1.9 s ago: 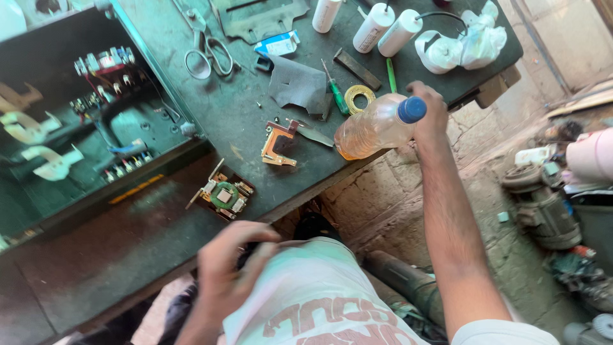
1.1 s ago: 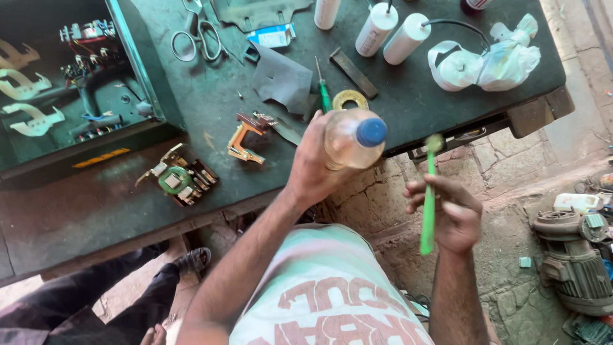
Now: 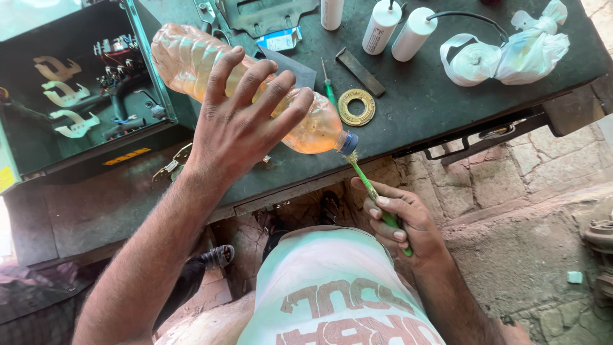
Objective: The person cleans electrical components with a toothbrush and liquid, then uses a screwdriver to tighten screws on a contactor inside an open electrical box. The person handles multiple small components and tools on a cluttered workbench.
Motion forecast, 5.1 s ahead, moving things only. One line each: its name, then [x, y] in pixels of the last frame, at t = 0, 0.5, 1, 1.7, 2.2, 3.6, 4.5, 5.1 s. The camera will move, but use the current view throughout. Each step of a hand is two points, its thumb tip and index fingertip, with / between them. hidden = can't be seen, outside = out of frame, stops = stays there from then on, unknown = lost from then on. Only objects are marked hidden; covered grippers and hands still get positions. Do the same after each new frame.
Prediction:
clear plastic bottle with blue cap: [254, 94] [242, 83] [235, 80] [273, 97] [328, 104] [308, 119] stops
green toothbrush: [378, 200] [373, 195] [368, 193] [389, 190] [435, 182] [183, 186] [172, 209] [179, 226]
contactor body with green coil: [176, 165] [176, 165] [176, 165] [176, 165] [176, 165] [168, 187] [176, 185] [171, 188]
left hand: [277, 107]/[301, 95] [275, 102]/[303, 93] [272, 99]/[301, 88] [293, 110]/[314, 81] [353, 131]/[321, 76] [150, 161]/[158, 172] [149, 159]/[160, 168] [138, 162]/[151, 161]
right hand: [381, 201]/[358, 184] [373, 193]/[350, 177] [372, 194]/[349, 178] [391, 190]/[367, 167] [443, 192]/[422, 163] [208, 218]/[192, 194] [190, 232]/[173, 208] [188, 240]/[173, 218]

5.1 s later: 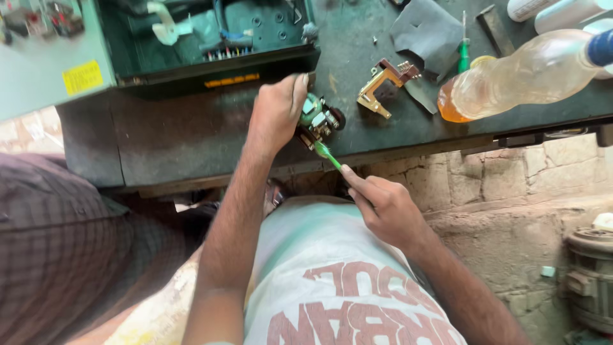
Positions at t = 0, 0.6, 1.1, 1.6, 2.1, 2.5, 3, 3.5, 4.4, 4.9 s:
clear plastic bottle with blue cap: [522, 77] [522, 77] [522, 77] [522, 77] [522, 77] [522, 77] [549, 64] outside outside outside
green toothbrush: [337, 165] [347, 154] [326, 133] [318, 116] [439, 157] [560, 168] outside [601, 174] [607, 180] outside
contactor body with green coil: [317, 117] [314, 125] [313, 124] [312, 120] [346, 115] stops
left hand: [306, 75]/[306, 78] [312, 93]/[321, 70] [287, 82]/[326, 80] [273, 72]/[322, 78] [331, 75]/[322, 62] [569, 112]/[591, 2] [583, 85]/outside outside outside outside
right hand: [344, 183]/[332, 154] [367, 187]/[357, 157] [343, 165]/[332, 135] [343, 160]/[331, 130] [438, 179]/[446, 155] [553, 192]/[566, 161] outside [612, 192]/[592, 154] outside/[601, 150] outside

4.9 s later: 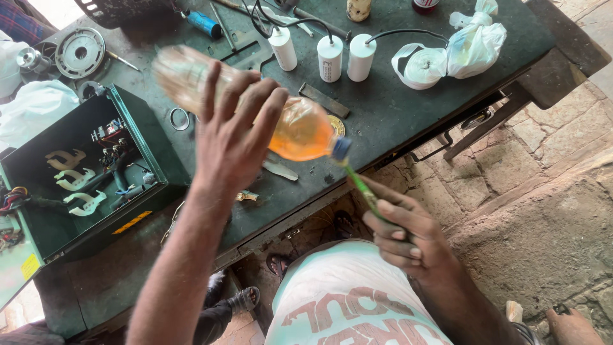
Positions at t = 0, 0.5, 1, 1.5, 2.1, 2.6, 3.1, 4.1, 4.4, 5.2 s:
clear plastic bottle with blue cap: [251, 107] [363, 81] [371, 87] [389, 83] stops
green toothbrush: [371, 199] [456, 172] [444, 167] [377, 187] [333, 192] [281, 188] [257, 185] [270, 193] [262, 211] [271, 213]
brown and brass contact carrier: [247, 195] [247, 195] [247, 195] [254, 176] [267, 178] [277, 182] [270, 180] [268, 181] [269, 180] [248, 217]
left hand: [277, 117]/[281, 87] [393, 105]/[362, 51] [386, 116]/[346, 52] [249, 184]/[231, 172] [265, 184]/[241, 175] [274, 195]/[256, 179] [266, 194]/[248, 179] [262, 197]/[244, 181] [264, 196]/[243, 180] [218, 224]/[244, 191]
right hand: [384, 206]/[357, 180] [474, 189]/[442, 153] [468, 188]/[439, 156] [398, 205]/[369, 179] [347, 207]/[332, 181] [296, 205]/[281, 180] [281, 212]/[263, 191] [290, 223]/[276, 205] [275, 231]/[260, 212] [296, 211]/[291, 199]

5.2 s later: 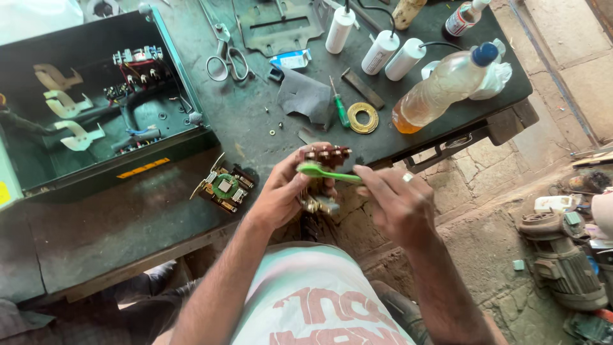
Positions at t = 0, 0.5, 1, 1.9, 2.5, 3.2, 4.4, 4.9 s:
clear plastic bottle with blue cap: [441, 91] [441, 91] [441, 91] [441, 91] [441, 91] [441, 91] [375, 80] [349, 75]
green toothbrush: [343, 176] [386, 158] [355, 183] [350, 180] [398, 177] [472, 160] [464, 173] [449, 177]
brown and brass contact carrier: [321, 174] [298, 170] [324, 163] [315, 158] [300, 139] [293, 142] hidden hidden
left hand: [306, 172]/[325, 147] [282, 169]/[301, 136] [315, 177]/[306, 144] [306, 173]/[295, 141] [301, 153]/[286, 124] [320, 157]/[299, 106] [377, 92]/[413, 55] [368, 86]/[397, 65]
right hand: [374, 178]/[372, 166] [396, 169]/[393, 160] [371, 191]/[368, 175] [368, 185]/[361, 172] [409, 184]/[402, 176] [483, 169]/[470, 162] [476, 183]/[449, 162] [462, 178]/[428, 162]

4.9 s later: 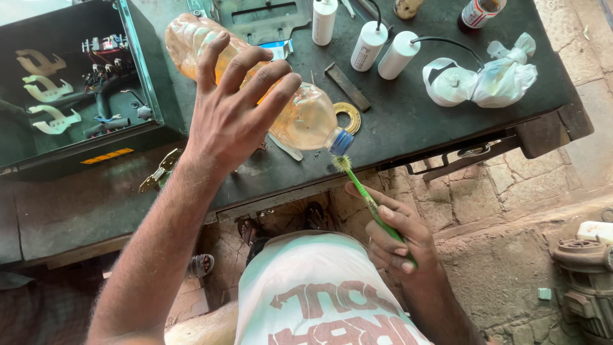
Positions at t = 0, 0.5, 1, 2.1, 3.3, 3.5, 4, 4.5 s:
clear plastic bottle with blue cap: [261, 88] [260, 81] [263, 72] [365, 78] [397, 111] stops
green toothbrush: [373, 206] [376, 209] [376, 207] [453, 202] [427, 189] [357, 174] [232, 161] [239, 185]
left hand: [278, 101]/[291, 81] [279, 99]/[300, 86] [292, 89]/[314, 84] [379, 119]/[356, 48] [289, 175]/[274, 139] [156, 197]/[140, 190] [136, 198]/[138, 191] [157, 198]/[159, 192]
right hand: [386, 208]/[353, 186] [389, 205]/[355, 187] [389, 206]/[355, 187] [475, 217]/[437, 182] [435, 215]/[402, 202] [359, 197]/[342, 192] [225, 180]/[235, 168] [225, 200]/[245, 192]

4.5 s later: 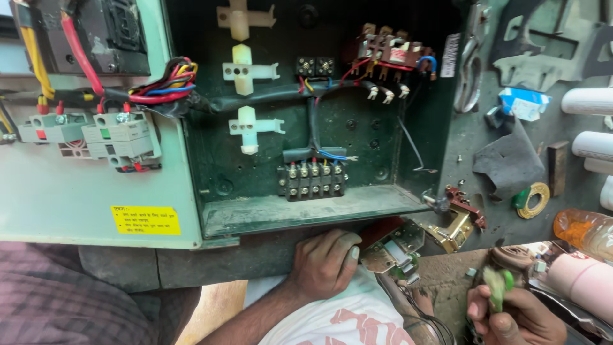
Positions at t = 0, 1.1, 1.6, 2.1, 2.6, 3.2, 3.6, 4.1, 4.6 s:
green toothbrush: [497, 292] [376, 164] [356, 161] [378, 163] [384, 176] [381, 167] [393, 150] [378, 169] [409, 179]
left hand: [353, 248]/[355, 240] [362, 257]/[358, 243] [362, 257]/[359, 240] [360, 259]/[355, 249] [364, 259]/[360, 242] [356, 259]/[355, 241] [355, 258]/[349, 251] [354, 262]/[346, 256] [363, 257]/[354, 247]
right hand: [497, 317]/[486, 291] [462, 185]/[389, 141] [436, 169]/[370, 138] [448, 162]/[389, 137] [467, 177]/[400, 150] [445, 152]/[398, 140] [474, 139]/[434, 128] [447, 171]/[393, 139] [492, 185]/[420, 153]

